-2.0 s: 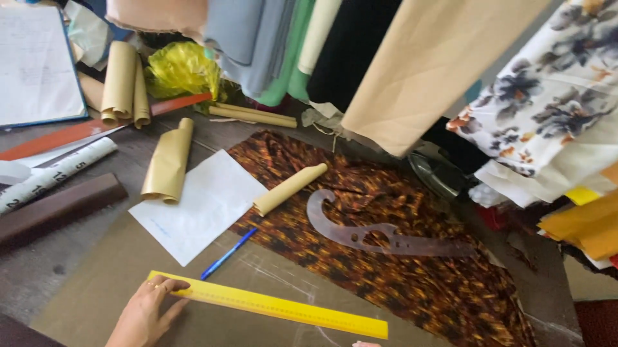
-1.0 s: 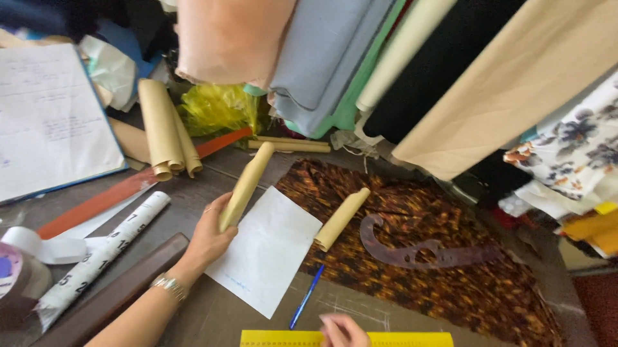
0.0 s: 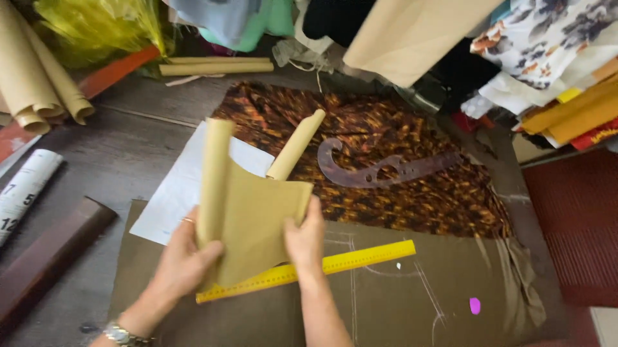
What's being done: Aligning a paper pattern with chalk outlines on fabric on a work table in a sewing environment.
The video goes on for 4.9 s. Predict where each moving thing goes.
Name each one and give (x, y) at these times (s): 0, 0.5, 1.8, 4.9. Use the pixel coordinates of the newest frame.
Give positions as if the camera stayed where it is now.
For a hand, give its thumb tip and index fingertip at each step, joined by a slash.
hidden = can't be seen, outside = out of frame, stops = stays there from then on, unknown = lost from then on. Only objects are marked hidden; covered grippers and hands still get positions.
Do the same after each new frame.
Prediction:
large rolled tan paper pattern: (246, 212) (242, 220) (225, 212) (301, 274)
left hand: (217, 247)/(221, 211) (201, 238)/(204, 218) (186, 229)/(172, 208) (222, 288)/(214, 271)
right hand: (287, 221)/(296, 195) (319, 223)/(326, 214) (302, 241)/(306, 210) (423, 333)/(430, 334)

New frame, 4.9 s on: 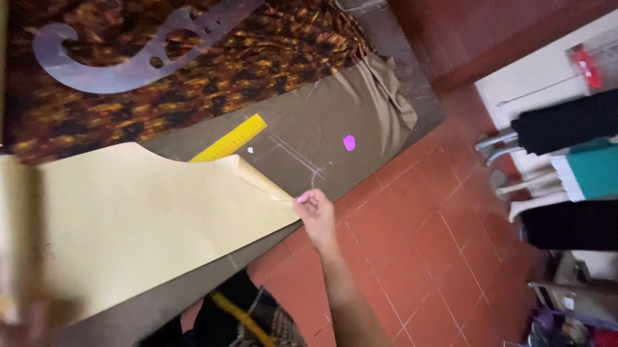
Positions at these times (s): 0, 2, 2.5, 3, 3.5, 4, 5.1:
large rolled tan paper pattern: (135, 227) hidden (243, 190) (265, 188) (268, 180) stops

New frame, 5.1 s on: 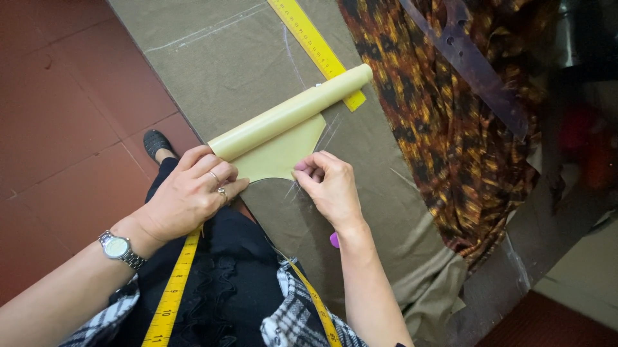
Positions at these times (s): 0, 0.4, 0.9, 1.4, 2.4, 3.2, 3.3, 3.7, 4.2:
large rolled tan paper pattern: (288, 125) (286, 126) (288, 128) (298, 138) (301, 141) (290, 144) (291, 145) (293, 144) (291, 138)
left hand: (239, 189)/(242, 182) (234, 189)/(237, 183) (231, 192)/(234, 185) (229, 194)/(228, 187) (231, 188)/(224, 185) (227, 195)/(220, 191) (227, 195)/(219, 189) (228, 192)/(226, 188) (232, 194)/(233, 183)
right hand: (298, 174)/(297, 169) (297, 175)/(297, 169) (296, 174)/(297, 169) (297, 173)/(296, 170) (295, 176)/(296, 172) (293, 179)/(302, 150) stops

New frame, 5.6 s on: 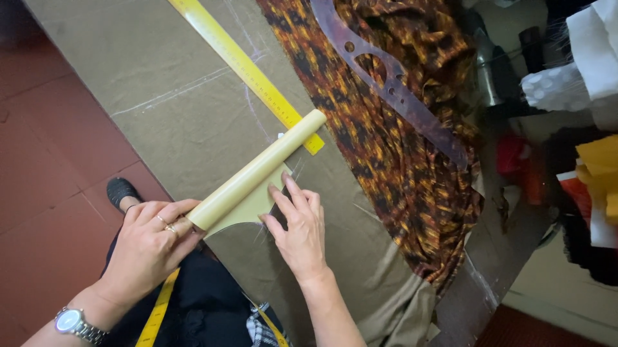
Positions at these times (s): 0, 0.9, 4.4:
large rolled tan paper pattern: (256, 178) (259, 176) outside
left hand: (204, 233)/(203, 214) (203, 229)/(196, 218) outside

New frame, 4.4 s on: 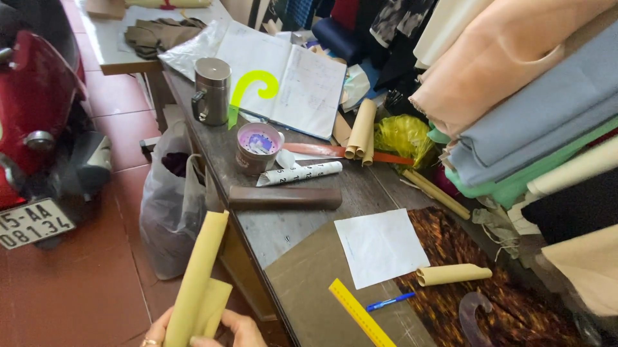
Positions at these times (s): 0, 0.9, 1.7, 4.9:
large rolled tan paper pattern: (201, 284) (321, 237) (330, 237) hidden
left hand: (194, 327)/(181, 304) (298, 236)/(319, 209) (310, 218)/(334, 206) unknown
right hand: (193, 338)/(188, 316) (295, 257)/(311, 248) (310, 255)/(323, 256) (354, 254)/(351, 253)

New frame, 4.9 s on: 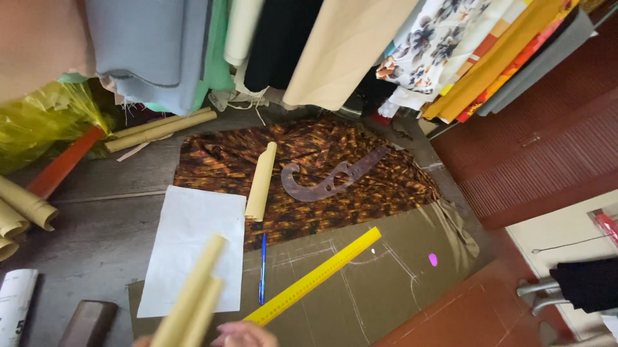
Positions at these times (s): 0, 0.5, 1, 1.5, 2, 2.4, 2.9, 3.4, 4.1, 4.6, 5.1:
yellow straight ruler: (304, 284) (304, 284) (304, 284) (304, 284) (304, 284) (304, 284) (304, 284) (314, 281) (335, 245) (383, 232) (383, 232)
small rolled tan paper pattern: (261, 183) (261, 183) (261, 180) (226, 279) (220, 309) (274, 303) (390, 298) (445, 300) (436, 246) (457, 244) (462, 247)
small white chalk piece: (373, 251) (373, 251) (373, 251) (373, 251) (373, 251) (373, 251) (373, 251) (373, 251) (373, 251) (374, 249) (417, 224)
right hand: (226, 333)/(221, 332) (261, 195)/(275, 184) (256, 193)/(262, 190) (228, 304)/(212, 304) outside/(246, 336) (306, 337)/(301, 319) (417, 300)/(410, 283) (443, 296)/(436, 289) (443, 246)/(440, 249) (462, 245)/(460, 246) (471, 249)/(467, 247)

